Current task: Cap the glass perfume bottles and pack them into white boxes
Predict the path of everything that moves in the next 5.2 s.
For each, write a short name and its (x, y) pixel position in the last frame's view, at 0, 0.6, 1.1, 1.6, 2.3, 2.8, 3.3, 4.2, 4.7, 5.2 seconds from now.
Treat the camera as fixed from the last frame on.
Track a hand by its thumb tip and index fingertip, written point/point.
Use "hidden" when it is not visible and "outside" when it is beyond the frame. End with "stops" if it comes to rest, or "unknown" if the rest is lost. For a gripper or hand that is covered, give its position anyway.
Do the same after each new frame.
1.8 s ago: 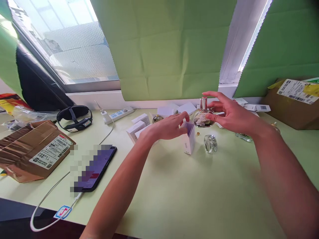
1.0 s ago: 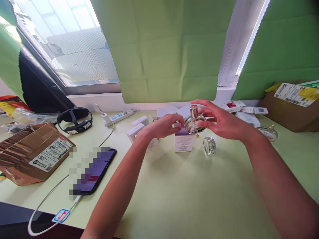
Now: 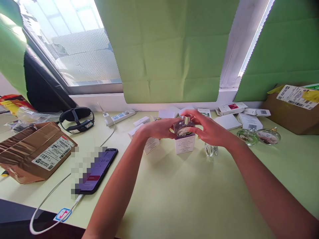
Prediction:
left hand: (177, 137)/(183, 132) (183, 136)/(183, 128) (184, 137)/(182, 133) (179, 135)/(180, 136) (183, 138)/(189, 127) (180, 134)/(189, 125) (183, 131)/(187, 122) (186, 128)/(186, 130) (179, 136)/(184, 136) (182, 136)/(185, 135)
right hand: (190, 128)/(180, 116) (189, 132)/(180, 122) (187, 129)/(181, 127) (184, 135)/(181, 136) (197, 124)/(194, 122) (194, 128)/(188, 125) (194, 131)/(190, 123) (190, 130)/(189, 133) (190, 135)/(187, 133) (194, 131)/(187, 131)

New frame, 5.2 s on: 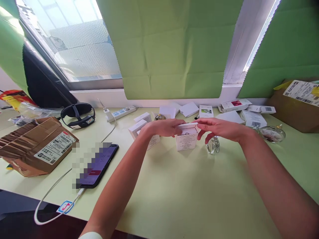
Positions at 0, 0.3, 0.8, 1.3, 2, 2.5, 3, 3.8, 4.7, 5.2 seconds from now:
left hand: (183, 132)/(186, 132) (185, 132)/(186, 131) (184, 132)/(185, 130) (184, 132)/(186, 124) (185, 132)/(188, 122) (182, 130)/(186, 125) (184, 133)/(188, 127) (185, 133)/(188, 131) (185, 135)/(186, 132) (190, 134)/(188, 136)
right hand: (196, 128)/(189, 127) (194, 127)/(187, 125) (198, 130)/(188, 124) (190, 125)/(184, 125) (187, 132)/(183, 131) (187, 132)/(183, 128) (191, 128)/(183, 127) (187, 133)/(182, 130) stops

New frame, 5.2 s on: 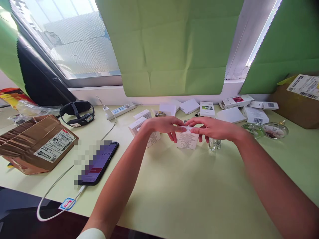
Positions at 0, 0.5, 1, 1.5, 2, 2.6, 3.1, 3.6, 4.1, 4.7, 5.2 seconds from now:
small white perfume box: (187, 139) (187, 138) (187, 138) (176, 131) (169, 131) stops
clear glass perfume bottle: (215, 143) (215, 143) (215, 143) (215, 143) (215, 143) (215, 143) (215, 143) (213, 137) (210, 123) (212, 125) (212, 125)
white box with flower picture: (207, 109) (207, 109) (207, 109) (207, 109) (207, 109) (204, 106) (252, 107) (252, 142) (242, 150) (231, 170) (201, 141)
left hand: (191, 131)/(188, 133) (189, 131)/(187, 131) (191, 137)/(195, 128) (179, 128)/(183, 120) (172, 129)/(176, 121) (183, 122)/(187, 114) (223, 154)/(212, 126) (218, 146)/(212, 125) (214, 129)/(208, 115) (213, 155)/(216, 147) (196, 136)/(191, 131)
right hand: (190, 130)/(184, 127) (188, 130)/(185, 127) (222, 104)/(222, 104) (232, 105)/(233, 103) (220, 112)/(221, 108) (206, 109)/(205, 107) (268, 94)/(270, 88) (256, 122)/(255, 119) (242, 127)/(238, 125) (220, 142)/(217, 139) (221, 142)/(216, 128)

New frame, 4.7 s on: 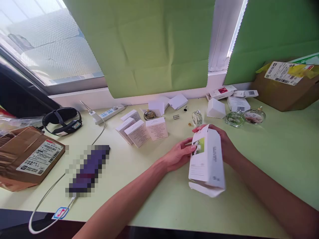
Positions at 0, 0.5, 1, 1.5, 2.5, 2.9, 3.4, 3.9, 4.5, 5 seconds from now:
white box with flower picture: (206, 159) (185, 135) (186, 136) (193, 126) stops
left hand: (196, 147)/(201, 139) (181, 131)/(178, 127) (181, 131)/(175, 124) (193, 141)/(178, 122) (194, 143)/(190, 126) (194, 143)/(190, 126) (194, 144)/(190, 126) (192, 142)/(190, 127) (194, 144)/(191, 129) (194, 145)/(192, 129)
right hand: (203, 134)/(200, 132) (204, 134)/(200, 121) (195, 158)/(188, 140) (201, 145)/(196, 127) (199, 144)/(195, 127) (199, 144)/(196, 128) (199, 143)/(196, 128) (200, 142)/(196, 125) (201, 144)/(196, 128) (201, 144)/(196, 129)

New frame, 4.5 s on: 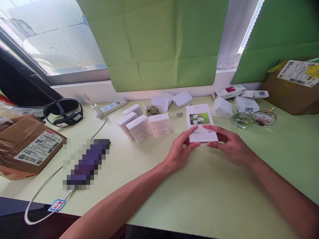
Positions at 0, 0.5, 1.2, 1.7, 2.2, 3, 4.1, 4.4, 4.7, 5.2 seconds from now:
white box with flower picture: (201, 123) (202, 123) (187, 136) (196, 138) (194, 136) (188, 128) (195, 137) stops
plain white cardboard insert: (222, 108) (222, 108) (222, 108) (222, 109) (226, 85) (226, 130) (193, 110) (192, 109) (188, 110) (186, 109)
left hand: (199, 143)/(196, 127) (199, 144)/(197, 127) (195, 136)/(178, 118) (204, 156)/(186, 120) (203, 154)/(182, 118) (192, 140)/(176, 116) (190, 137)/(182, 124) (190, 136)/(182, 123) (190, 136)/(183, 123) (187, 134)/(182, 121)
right hand: (207, 144)/(201, 127) (207, 143)/(202, 128) (208, 163)/(192, 156) (211, 98)/(229, 91) (226, 84)/(243, 75) (237, 129)/(215, 122) (204, 124)/(194, 110) (200, 120)/(204, 115) (195, 120)/(196, 115) (196, 117)/(197, 116)

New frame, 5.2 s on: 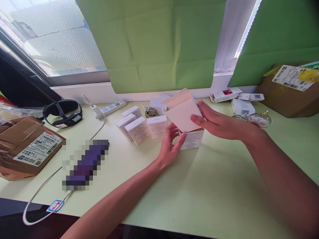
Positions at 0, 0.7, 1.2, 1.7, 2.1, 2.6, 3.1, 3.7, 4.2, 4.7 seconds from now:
plain white cardboard insert: (183, 112) (182, 116) (185, 117) (192, 118) (193, 122) (193, 126) (194, 127) (192, 129) (190, 133) (192, 139)
left hand: (185, 136)/(179, 123) (180, 133)/(180, 127) (179, 132)/(179, 124) (180, 134)/(180, 125) (181, 134)/(180, 123) (182, 135)/(181, 124) (183, 137)/(182, 124) (183, 135)/(182, 124) (181, 136)/(181, 126) (182, 138)/(182, 129)
right hand: (192, 120)/(193, 119) (197, 126)/(197, 129) (198, 125)/(193, 120) (198, 126)/(199, 121) (198, 124)/(200, 119) (198, 130)/(196, 124) (195, 117)/(197, 124) (194, 126)/(196, 130) (192, 130)/(197, 138) (193, 136)/(204, 144)

